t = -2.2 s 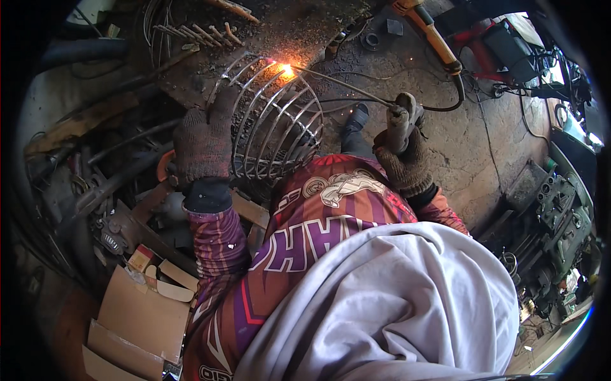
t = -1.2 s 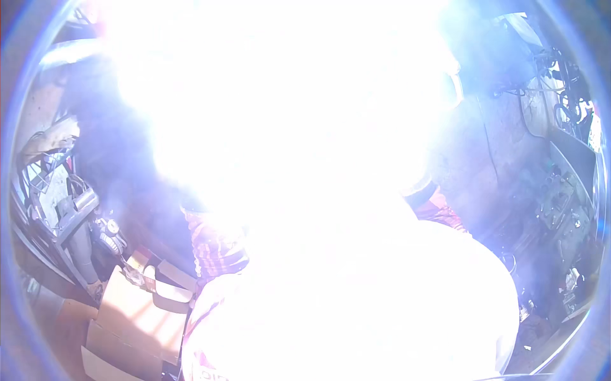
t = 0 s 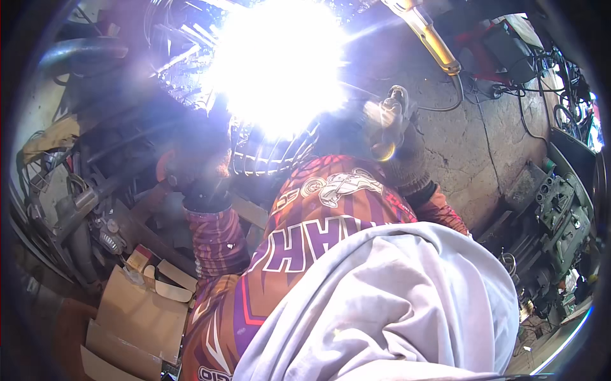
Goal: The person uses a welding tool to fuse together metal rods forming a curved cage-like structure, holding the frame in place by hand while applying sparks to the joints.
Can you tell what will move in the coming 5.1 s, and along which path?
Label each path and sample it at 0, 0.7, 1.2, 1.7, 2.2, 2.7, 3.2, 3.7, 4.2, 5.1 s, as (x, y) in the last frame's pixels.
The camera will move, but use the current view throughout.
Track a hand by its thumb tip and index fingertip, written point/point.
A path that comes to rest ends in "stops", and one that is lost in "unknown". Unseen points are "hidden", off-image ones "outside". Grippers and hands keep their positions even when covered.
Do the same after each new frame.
curved metal rod cage: (270, 119) (269, 115) (268, 113) (262, 114) (257, 103) (258, 102) (258, 104) (260, 107) (254, 99) (251, 102)
left hand: (224, 102)/(204, 103) (230, 93)/(212, 94) (230, 89)/(210, 108) (227, 72)/(205, 90) (240, 79)/(208, 89) (238, 83)/(209, 92) (232, 75)/(202, 82) (228, 77)/(206, 88) (221, 81)/(194, 80) (219, 88)/(193, 98)
right hand: (369, 132)/(381, 107) (376, 145)/(386, 122) (375, 145)/(383, 129) (380, 143)/(389, 125) (382, 141)/(391, 123) (379, 145)/(387, 126) (375, 143)/(383, 129) (377, 148)/(385, 126) (379, 146)/(387, 130) (372, 135)/(378, 111)

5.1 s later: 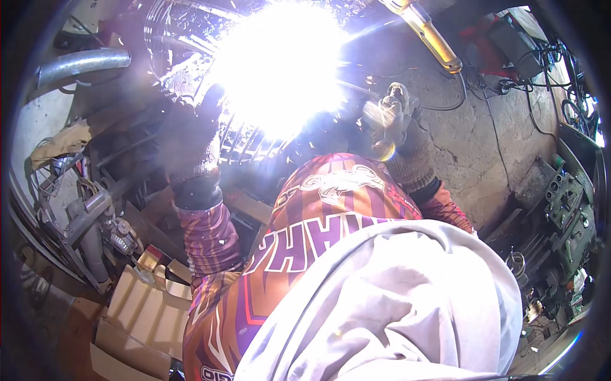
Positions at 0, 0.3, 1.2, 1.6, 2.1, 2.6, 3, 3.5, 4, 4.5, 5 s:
welding electrode holder with rod: (396, 111) (402, 111) hidden hidden (398, 112) (395, 112) (390, 111) (392, 111) (394, 111) (387, 109) (382, 110)
left hand: (219, 94)/(195, 105) (222, 90)/(191, 93) (221, 85)/(201, 87) (228, 87)/(204, 77) (223, 87)/(199, 76) (223, 87)/(193, 80) (215, 96)/(196, 95) (219, 88)/(199, 73) (219, 86)/(199, 85) (216, 86)/(198, 91) (213, 93)/(192, 95)
right hand: (375, 135)/(380, 111) (377, 137)/(385, 109) (387, 126)/(379, 112) (379, 144)/(382, 106) (377, 143)/(386, 124) (375, 144)/(383, 126) (370, 138)/(378, 117) (371, 143)/(380, 115) (372, 146)/(383, 120) (368, 142)/(377, 122) (364, 137)/(371, 115)

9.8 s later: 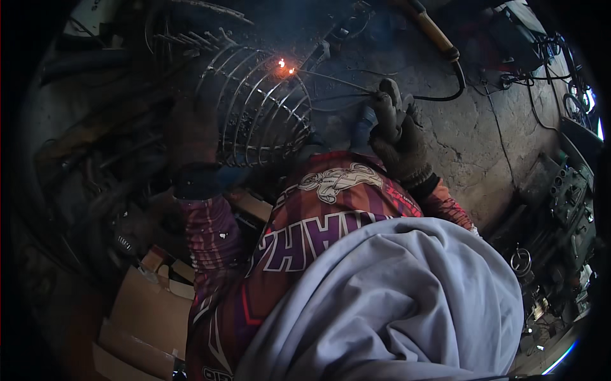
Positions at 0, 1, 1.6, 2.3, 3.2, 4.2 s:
left hand: (215, 89)/(193, 88) (216, 81)/(198, 87) (216, 76)/(199, 88) (216, 91)/(197, 99) (215, 76)/(198, 86) (218, 83)/(197, 80)
right hand: (370, 139)/(378, 112) (372, 137)/(382, 117) (372, 138)/(380, 126) (365, 140)/(378, 113) (373, 140)/(379, 124) (377, 132)/(385, 93)

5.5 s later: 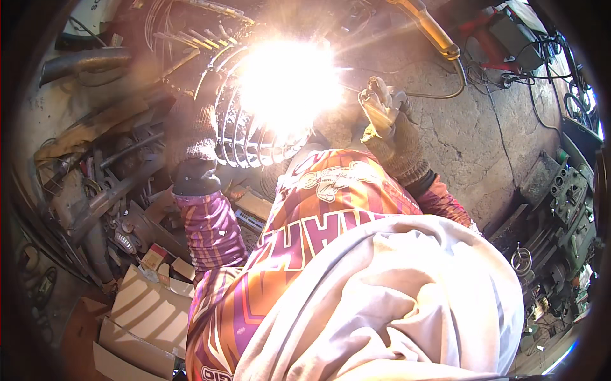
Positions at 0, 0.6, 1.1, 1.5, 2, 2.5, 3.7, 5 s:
curved metal rod cage: (260, 107) (260, 107) (265, 105) (264, 100) (263, 92) (256, 91) (265, 94) (268, 95)
welding electrode holder with rod: (380, 107) (397, 101) (396, 100) (401, 98) (386, 103) (399, 94) (397, 90) (379, 93)
left hand: (211, 85)/(191, 85) (216, 83)/(201, 88) (214, 84)/(214, 100) (213, 86)/(213, 98) (216, 91)/(221, 95) (211, 78)/(210, 82) (216, 88)/(216, 92) (216, 95)/(214, 102)
right hand: (361, 136)/(374, 102) (377, 132)/(387, 113) (377, 132)/(386, 119) (377, 136)/(388, 113) (365, 139)/(377, 122) (390, 132)/(395, 116) (380, 135)/(393, 113) (366, 132)/(370, 102)

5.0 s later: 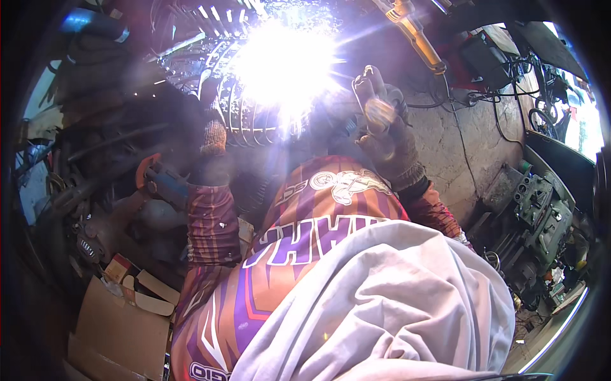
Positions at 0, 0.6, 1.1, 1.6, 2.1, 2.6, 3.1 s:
welding electrode holder with rod: (372, 98) (382, 100) (378, 100) (376, 95) (386, 82) (382, 84) (377, 82)
left hand: (207, 86)/(201, 95) (215, 79)/(206, 83) (216, 76)/(209, 88) (211, 83)/(204, 89) (208, 89)/(199, 88) (213, 83)/(208, 89) (205, 92)/(174, 90)
right hand: (357, 134)/(364, 105) (360, 138)/(376, 116) (359, 143)/(374, 117) (364, 130)/(369, 108) (374, 129)/(388, 86) (372, 136)/(389, 109) (366, 133)/(375, 107)

